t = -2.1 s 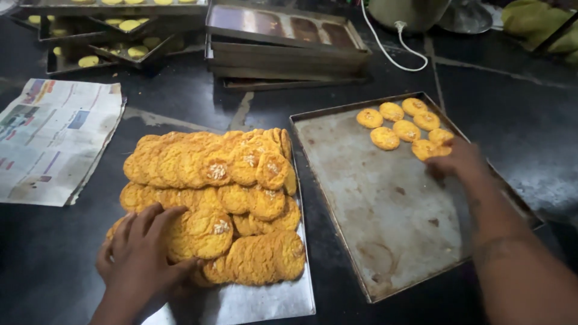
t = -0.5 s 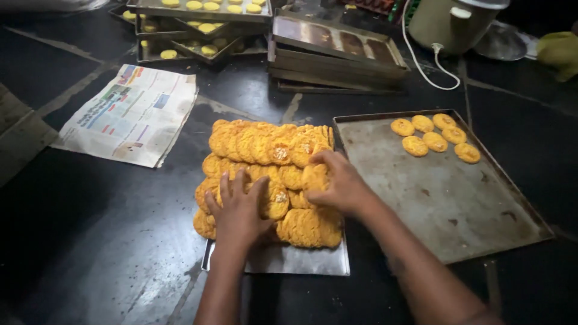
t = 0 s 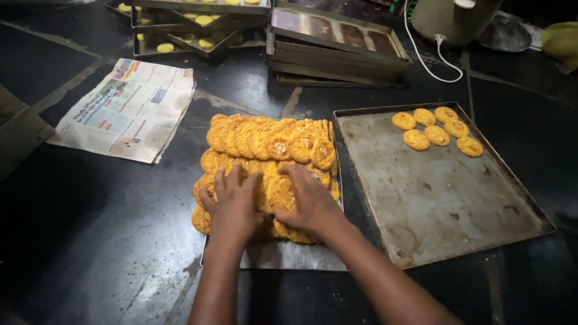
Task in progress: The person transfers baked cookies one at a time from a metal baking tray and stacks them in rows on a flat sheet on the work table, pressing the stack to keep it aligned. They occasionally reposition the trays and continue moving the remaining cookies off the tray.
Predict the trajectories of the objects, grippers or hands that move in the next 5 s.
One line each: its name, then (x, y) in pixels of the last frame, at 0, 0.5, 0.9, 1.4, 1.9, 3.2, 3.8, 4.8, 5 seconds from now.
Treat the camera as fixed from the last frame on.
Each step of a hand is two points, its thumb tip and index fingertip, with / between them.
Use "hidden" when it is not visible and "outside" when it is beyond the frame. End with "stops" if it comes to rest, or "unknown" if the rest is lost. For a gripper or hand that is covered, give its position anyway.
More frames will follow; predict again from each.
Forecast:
small stack of yellow cookies: (281, 191) (315, 177) (291, 191) (284, 196) (302, 194) (320, 185) (311, 188) (320, 191) (325, 191)
left hand: (262, 219)/(258, 174) (278, 218)/(267, 167) (275, 216)/(269, 170) (272, 217)/(259, 177) (289, 220)/(280, 171) (295, 220)/(289, 170) (296, 214)/(291, 172) (298, 210)/(293, 175) (300, 211)/(293, 174)
right hand: (275, 211)/(282, 172) (300, 192)/(314, 159) (280, 217)/(290, 174) (287, 220)/(286, 178) (297, 215)/(298, 170) (305, 200)/(318, 165) (301, 200)/(313, 172) (321, 199)/(328, 175) (357, 164)/(361, 156)

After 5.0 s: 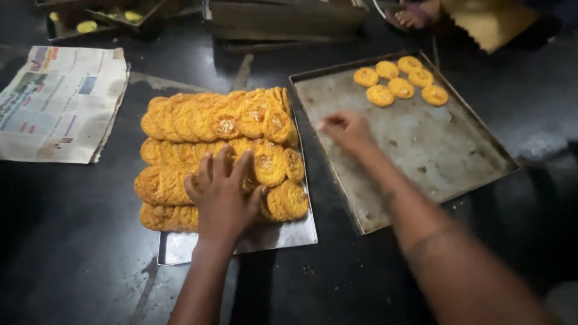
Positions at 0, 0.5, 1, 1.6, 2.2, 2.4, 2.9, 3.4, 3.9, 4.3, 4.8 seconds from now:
handful of yellow cookies: (380, 96) (376, 89) (402, 80) (374, 72) (355, 112) (360, 138) (355, 153) (301, 129) (222, 132) (231, 122) (223, 150)
left hand: (263, 189)/(250, 151) (263, 186)/(248, 145) (265, 191)/(247, 151) (265, 191)/(249, 149) (264, 184)/(250, 143) (265, 188)/(250, 145) (262, 193)/(248, 145) (248, 160)/(236, 138) (213, 147)/(221, 147) (131, 145)/(142, 150) (154, 161)/(126, 147)
right hand: (319, 130)/(325, 122) (364, 110)/(378, 91) (390, 94)/(413, 73) (371, 90)/(385, 69) (354, 130)/(358, 109) (359, 159)/(359, 137) (350, 170)/(348, 142) (298, 156)/(292, 118) (225, 162)/(216, 113) (230, 148)/(227, 106) (222, 175)/(216, 129)

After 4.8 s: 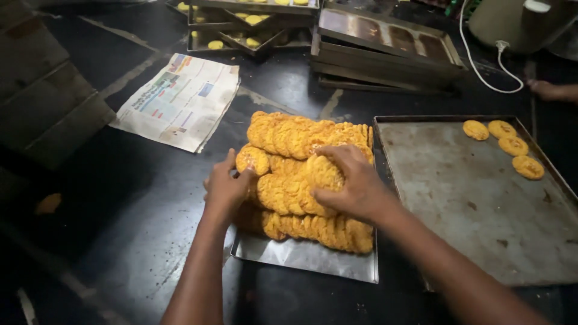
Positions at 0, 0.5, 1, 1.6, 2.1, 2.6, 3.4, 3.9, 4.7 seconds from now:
handful of yellow cookies: (325, 173) (272, 164) (300, 162) (303, 173) (302, 165) (300, 167) (295, 165) (301, 170) (301, 170)
round yellow cookie: (528, 167) (528, 167) (528, 167) (528, 167) (528, 167) (528, 167) (528, 167) (528, 167) (527, 149)
left hand: (250, 167)/(230, 149) (247, 167)/(235, 150) (248, 168)/(234, 149) (278, 185)/(263, 147) (277, 180)/(261, 144) (272, 182)/(261, 146) (276, 180)/(255, 144) (284, 180)/(264, 138) (296, 174)/(281, 138)
right hand: (313, 195)/(316, 152) (263, 182)/(277, 142) (286, 180)/(308, 144) (294, 193)/(313, 156) (288, 185)/(313, 161) (294, 187)/(312, 163) (288, 183)/(308, 162) (462, 161)/(483, 148) (467, 151)/(486, 136)

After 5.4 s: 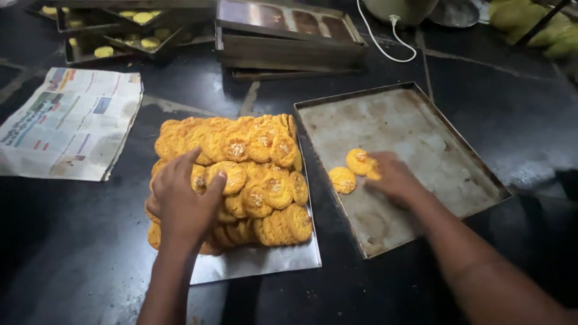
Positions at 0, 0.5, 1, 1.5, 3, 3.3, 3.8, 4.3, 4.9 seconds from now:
bunch of sesame-topped cookies: (364, 163) (367, 166) (368, 163) (373, 168) (161, 149) (156, 155) (168, 157) (181, 159) (184, 162)
round yellow cookie: (416, 164) (407, 202) stops
left hand: (223, 178)/(198, 150) (216, 176)/(195, 153) (205, 181)/(191, 162) (177, 177)/(165, 164) (155, 176)/(155, 168) (152, 175)/(153, 170) (163, 177)/(152, 167) (173, 177)/(153, 165) (177, 181)/(154, 172)
right hand: (361, 189)/(364, 158) (369, 185)/(375, 159) (368, 162)/(373, 141) (369, 171)/(372, 155) (171, 176)/(165, 119) (161, 183)/(166, 125) (192, 181)/(187, 124) (218, 166)/(220, 116) (234, 186)/(232, 141)

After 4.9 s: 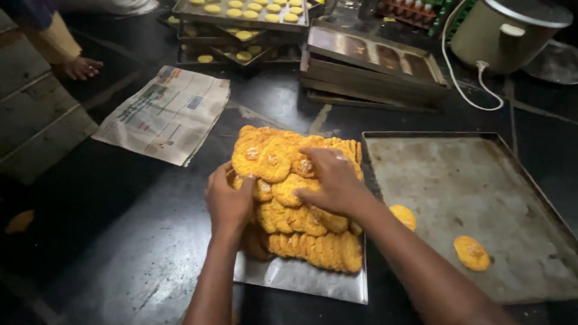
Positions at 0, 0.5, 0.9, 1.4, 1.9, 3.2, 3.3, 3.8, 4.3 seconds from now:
bunch of sesame-topped cookies: (269, 160) (259, 157) (260, 158) (262, 158) (258, 154) (260, 148) (261, 150) hidden hidden
round yellow cookie: (403, 218) (403, 218) (403, 218) (407, 220) (475, 238) (290, 155) (287, 158) (294, 162) (297, 162)
round yellow cookie: (471, 253) (471, 253) (471, 253) (471, 253) (477, 244) (301, 159) (307, 160) (317, 172) (321, 168)
left hand: (250, 176)/(233, 163) (241, 170)/(235, 163) (250, 170)/(234, 161) (267, 171)/(233, 154) (273, 179)/(233, 152) (273, 174)/(231, 148) (274, 176)/(233, 145) (291, 185)/(281, 158) (292, 179)/(284, 154)
right hand: (300, 191)/(305, 149) (265, 183)/(273, 133) (371, 195)/(377, 168) (407, 234)/(400, 200) (465, 254)/(474, 224) (283, 181)/(296, 140) (293, 182)/(308, 140) (315, 192)/(320, 153) (316, 188)/(330, 158)

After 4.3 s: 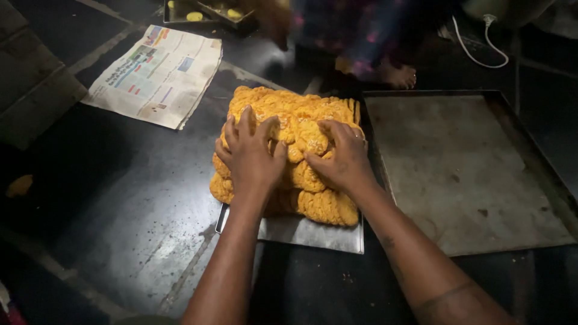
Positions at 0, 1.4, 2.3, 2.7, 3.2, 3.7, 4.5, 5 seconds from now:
left hand: (282, 146)/(274, 121) (320, 175)/(320, 147) (308, 167)/(299, 149) (311, 277)/(306, 263) (330, 287)/(314, 279) (335, 271)/(310, 268) outside outside
right hand: (307, 156)/(321, 126) (351, 198)/(361, 172) (326, 244)/(331, 178) (303, 234)/(307, 184) (298, 232)/(299, 186) (359, 217)/(384, 161) outside unknown

